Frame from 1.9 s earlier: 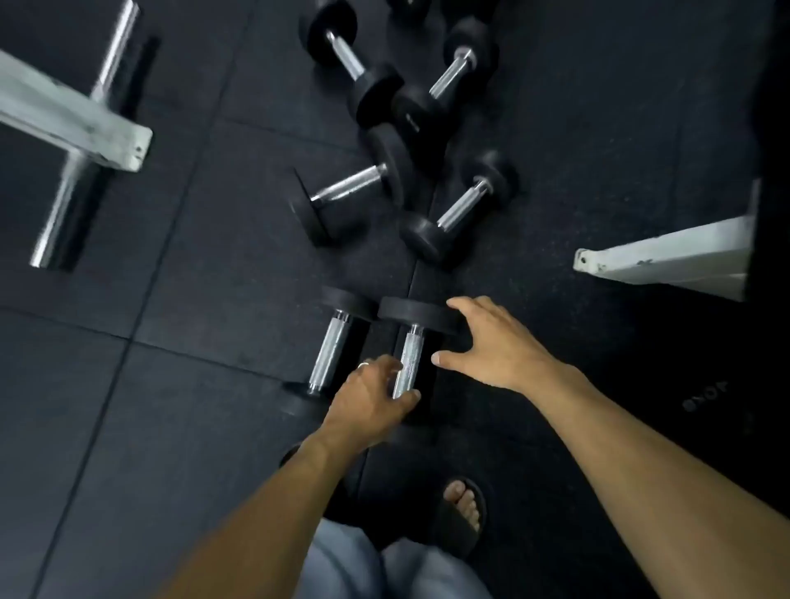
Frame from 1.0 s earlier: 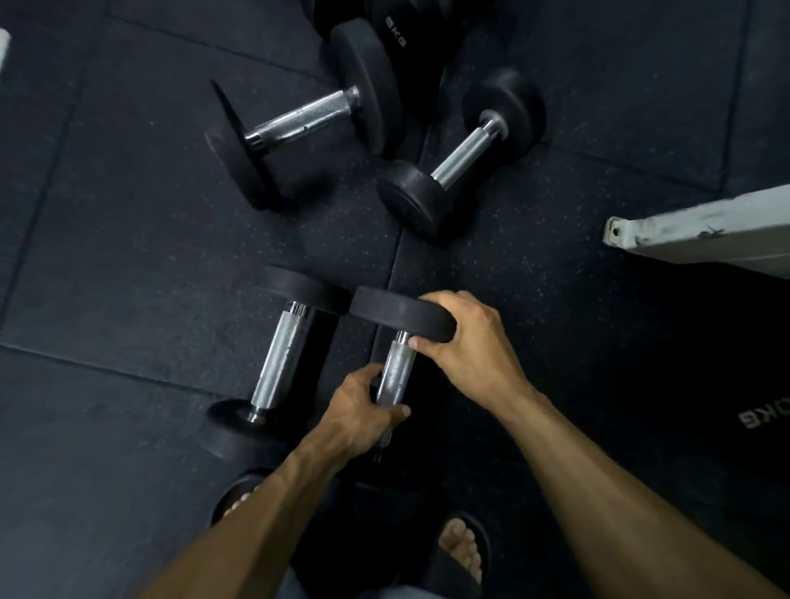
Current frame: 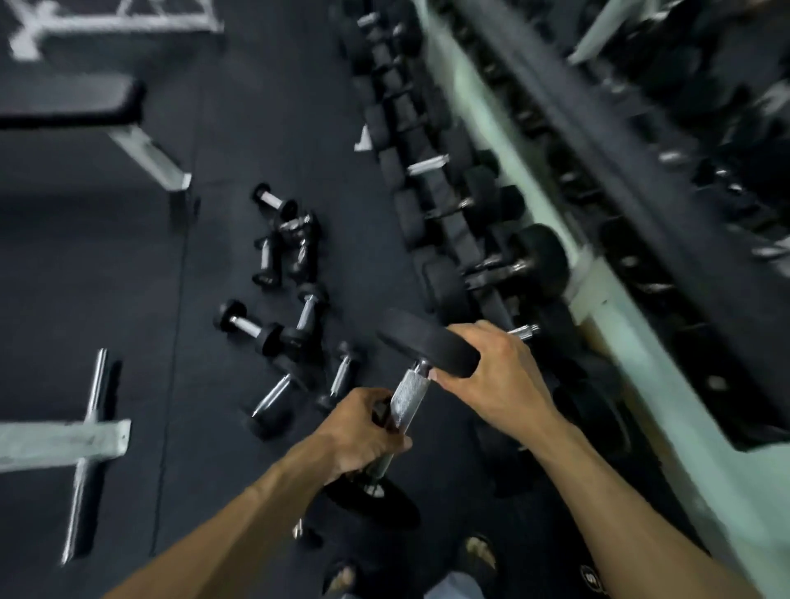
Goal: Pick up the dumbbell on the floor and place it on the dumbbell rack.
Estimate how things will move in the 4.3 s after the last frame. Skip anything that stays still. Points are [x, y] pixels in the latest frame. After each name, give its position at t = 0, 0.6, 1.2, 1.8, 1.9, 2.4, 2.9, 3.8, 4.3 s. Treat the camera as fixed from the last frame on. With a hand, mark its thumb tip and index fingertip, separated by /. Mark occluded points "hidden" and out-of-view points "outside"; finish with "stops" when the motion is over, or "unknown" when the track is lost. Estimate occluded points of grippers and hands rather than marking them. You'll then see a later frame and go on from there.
large black dumbbell with chrome handle: [400, 414] [751, 310] outside outside outside outside stops
black dumbbell with chrome handle: [301, 527] [301, 527] [301, 527] [301, 527] [301, 527] [301, 527] [301, 527] [301, 527] [306, 503]
left hand: [410, 444]/[407, 419] [733, 346]/[737, 319] outside outside outside outside [424, 403]/[409, 365] [276, 496]/[269, 490] [307, 525]/[295, 505]
right hand: [428, 373]/[437, 332] outside outside outside outside outside [445, 331]/[445, 276] [288, 450]/[285, 432] [300, 481]/[292, 459]

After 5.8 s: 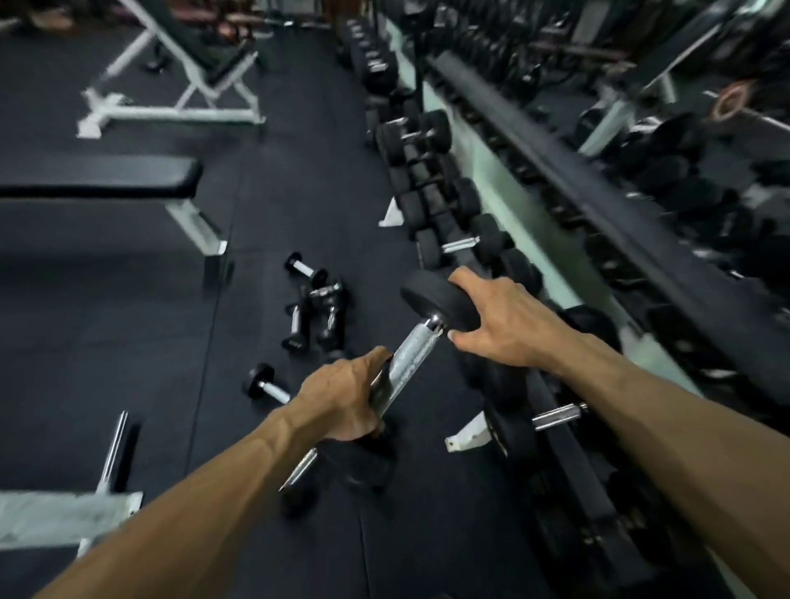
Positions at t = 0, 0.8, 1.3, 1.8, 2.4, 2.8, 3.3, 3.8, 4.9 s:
black dumbbell with chrome handle: [404, 368] [779, 309] [753, 314] [757, 306] [744, 305] stops
left hand: [380, 418]/[389, 360] [749, 349]/[747, 299] [728, 337]/[726, 303] [755, 324]/[729, 299] [647, 289]/[616, 269] [465, 355]/[440, 329] [359, 414]/[344, 403] [332, 440]/[322, 432] [299, 486]/[301, 469]
right hand: [449, 333]/[451, 297] outside outside outside [699, 228]/[678, 192] [508, 283]/[487, 250] [383, 349]/[369, 327] [348, 410]/[341, 394] [318, 449]/[315, 429]

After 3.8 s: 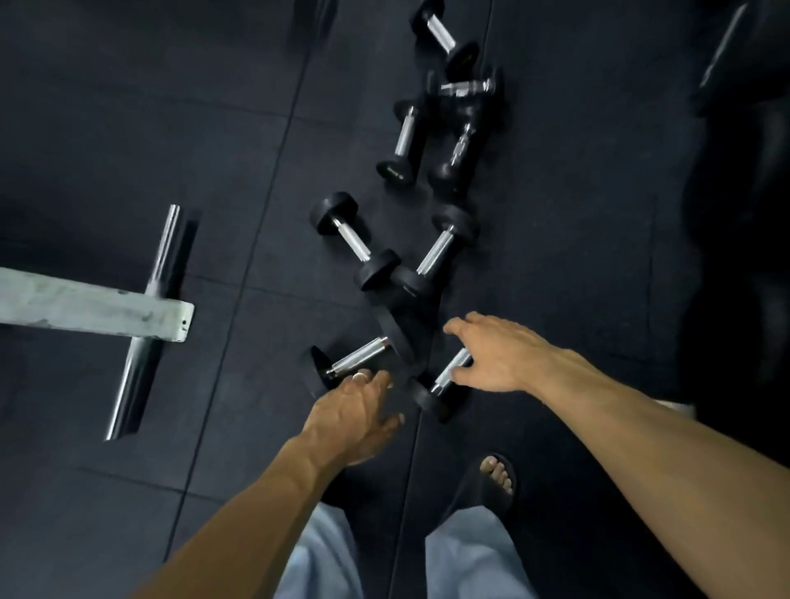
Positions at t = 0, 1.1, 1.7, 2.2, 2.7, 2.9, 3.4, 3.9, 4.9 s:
large black dumbbell with chrome handle: [358, 357] [369, 352] [385, 323] hidden hidden hidden hidden hidden hidden
left hand: [403, 410]/[392, 377] [354, 376]/[362, 356] [372, 357]/[383, 326] [626, 295]/[696, 170] unknown
right hand: [447, 368]/[442, 321] [388, 345]/[391, 317] [421, 309]/[419, 260] unknown

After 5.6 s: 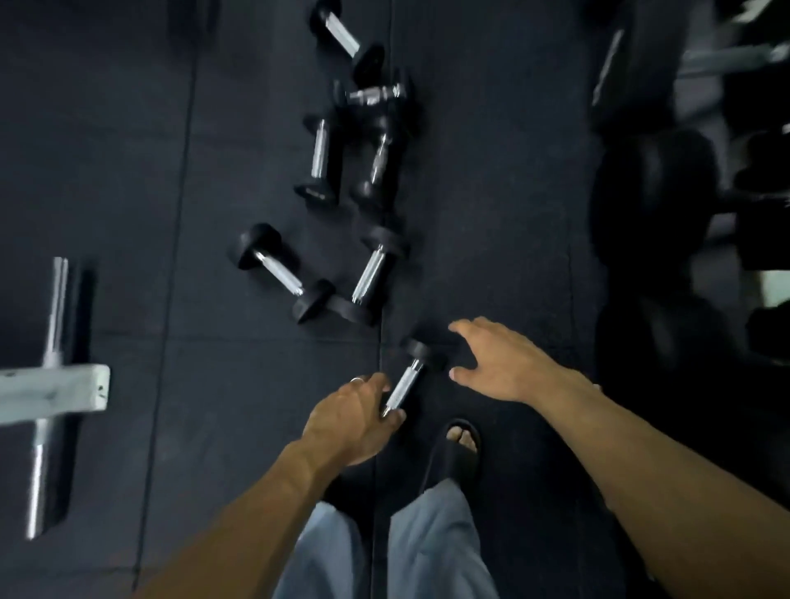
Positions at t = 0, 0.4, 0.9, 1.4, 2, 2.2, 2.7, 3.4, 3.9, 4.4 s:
small black dumbbell with chrome handle: [402, 388] [402, 388] [408, 383] [392, 379] [399, 339] [617, 269] hidden hidden hidden hidden
left hand: [404, 409]/[389, 385] [402, 395]/[388, 378] [406, 405]/[402, 391] [390, 404]/[385, 382] [378, 405]/[364, 351] [479, 391]/[462, 292] unknown
right hand: [450, 370]/[449, 319] [421, 375]/[422, 337] [422, 368]/[417, 340] [414, 360]/[406, 326] [497, 309]/[479, 164] unknown

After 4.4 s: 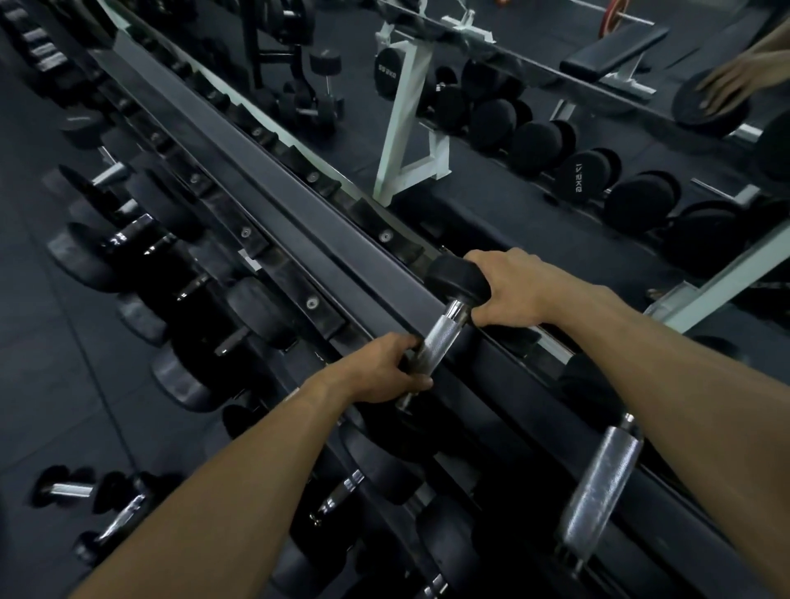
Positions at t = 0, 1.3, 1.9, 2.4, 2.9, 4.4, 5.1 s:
small black dumbbell with chrome handle: outside outside outside outside outside outside [165, 340]
left hand: [432, 380]/[428, 363] [332, 390]/[313, 369] outside outside outside outside [203, 367]/[188, 344]
right hand: [468, 318]/[461, 288] [334, 343]/[324, 276] outside outside outside outside [183, 300]/[172, 242]

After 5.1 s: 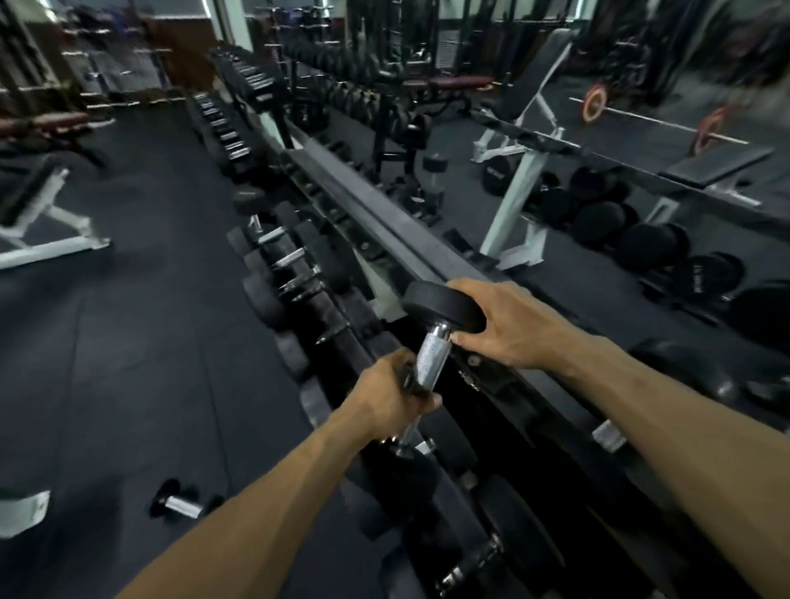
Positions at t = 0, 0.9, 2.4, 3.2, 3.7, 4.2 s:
small black dumbbell with chrome handle: [428, 367] [520, 309] hidden hidden hidden hidden
left hand: [438, 395]/[423, 375] [521, 330]/[507, 317] outside outside outside outside
right hand: [448, 337]/[438, 293] [539, 292]/[537, 272] outside/[56, 562] outside outside outside

